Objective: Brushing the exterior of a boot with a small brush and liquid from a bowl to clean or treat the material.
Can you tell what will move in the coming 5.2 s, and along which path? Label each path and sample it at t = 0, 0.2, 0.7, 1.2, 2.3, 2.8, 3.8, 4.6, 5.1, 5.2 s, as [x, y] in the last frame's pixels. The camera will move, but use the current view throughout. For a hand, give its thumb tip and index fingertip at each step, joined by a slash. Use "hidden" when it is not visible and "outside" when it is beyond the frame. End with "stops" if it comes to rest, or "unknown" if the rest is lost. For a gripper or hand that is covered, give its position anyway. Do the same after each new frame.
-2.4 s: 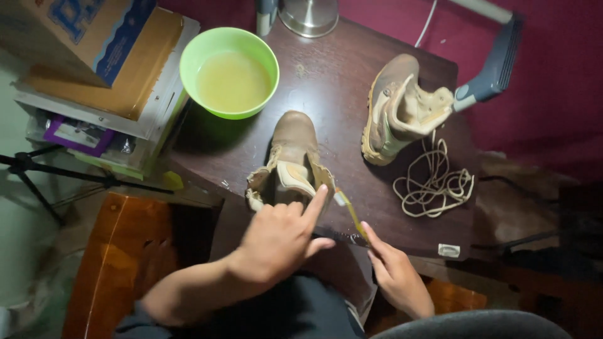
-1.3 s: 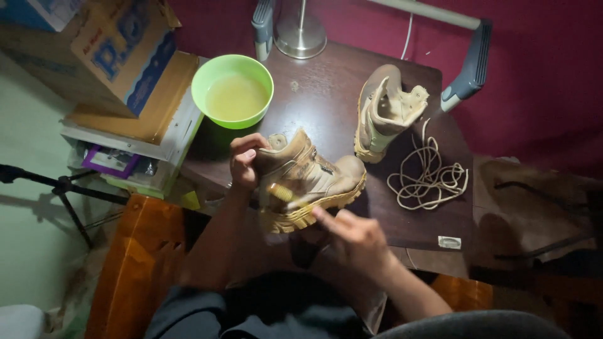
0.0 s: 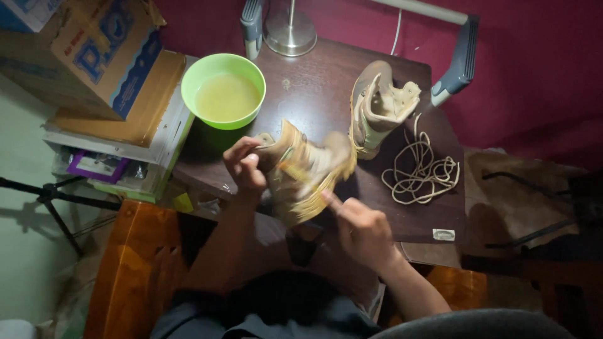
tan unlaced boot: [303, 171] [329, 157] [350, 152] [337, 151] [331, 152] [328, 153] [305, 142] [307, 141] [298, 132] [304, 135]
small yellow brush: [306, 179] [380, 157] [393, 165] [383, 166] [413, 149] [404, 156] [384, 142] [362, 171] [336, 189] [341, 164]
left hand: [257, 155]/[267, 150] [287, 155]/[294, 149] [332, 184]/[325, 178] [338, 202]/[332, 195] [322, 198]/[315, 190] [308, 193]/[307, 183] [275, 173]/[263, 157] [283, 174]/[275, 157] [270, 160]/[266, 157] [278, 163]/[272, 159]
right hand: [348, 208]/[330, 188] [391, 207]/[383, 185] [402, 226]/[388, 195] [400, 222]/[391, 190] [411, 195]/[407, 179] [406, 205]/[401, 189] [385, 190]/[380, 177] [373, 207]/[362, 188] [352, 220]/[342, 201] [355, 206]/[347, 185]

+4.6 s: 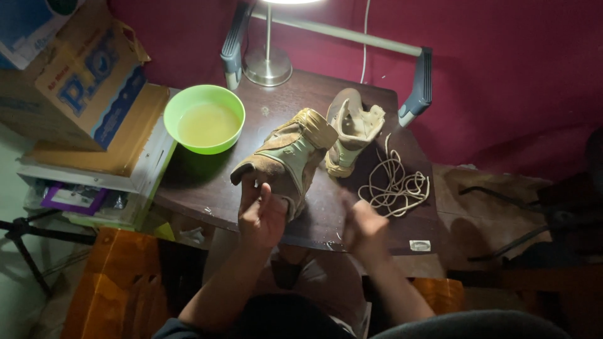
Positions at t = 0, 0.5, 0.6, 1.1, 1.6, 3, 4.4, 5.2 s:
tan unlaced boot: [285, 158] [276, 150] [282, 153] [282, 141] [290, 146] [304, 168] [300, 165] [299, 169]
small yellow brush: [337, 184] [314, 202] [317, 178] [301, 168] [307, 186] [344, 195] [320, 201] [312, 208]
left hand: [263, 190]/[255, 175] [250, 177]/[246, 174] [258, 180]/[252, 177] [256, 171]/[253, 177] [276, 189]/[261, 171] [300, 204]/[284, 182] [305, 216]/[287, 182] [279, 230]/[278, 178]
right hand: [349, 218]/[338, 200] [330, 231]/[319, 213] [333, 217]/[324, 197] [323, 212]/[314, 192] [328, 216]/[307, 183] [357, 235]/[352, 212] [342, 240]/[335, 221] [339, 243]/[331, 224]

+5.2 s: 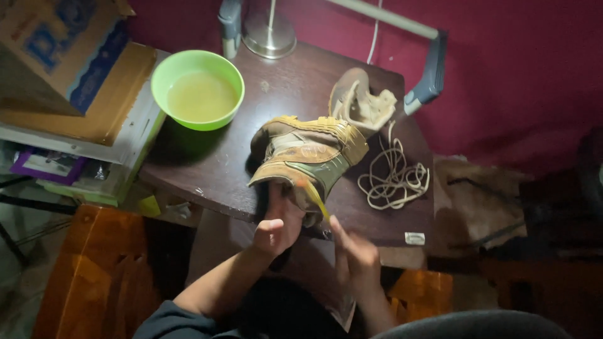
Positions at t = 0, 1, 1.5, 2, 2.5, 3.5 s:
tan unlaced boot: [306, 158] [314, 154] [310, 145] [289, 135] [293, 139] [284, 119]
small yellow brush: [316, 200] [318, 211] [315, 177] [305, 166] [332, 122] [300, 177]
left hand: [280, 222]/[282, 165] [274, 216]/[287, 161] [259, 200]/[271, 151] [219, 182]/[244, 145] [220, 181]/[244, 149] [283, 163]/[253, 117]
right hand: [341, 238]/[336, 219] [344, 236]/[339, 225] [346, 218]/[337, 200] [338, 212]/[326, 192] [357, 177]/[346, 164] [318, 216]/[310, 195]

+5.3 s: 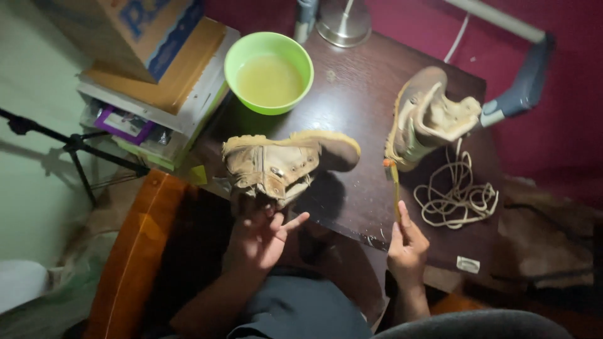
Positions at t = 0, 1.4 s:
small yellow brush: [395, 184] [285, 76]
left hand: [249, 211]/[253, 213] [260, 201]/[261, 178]
right hand: [397, 224]/[402, 203] [311, 80]/[298, 78]

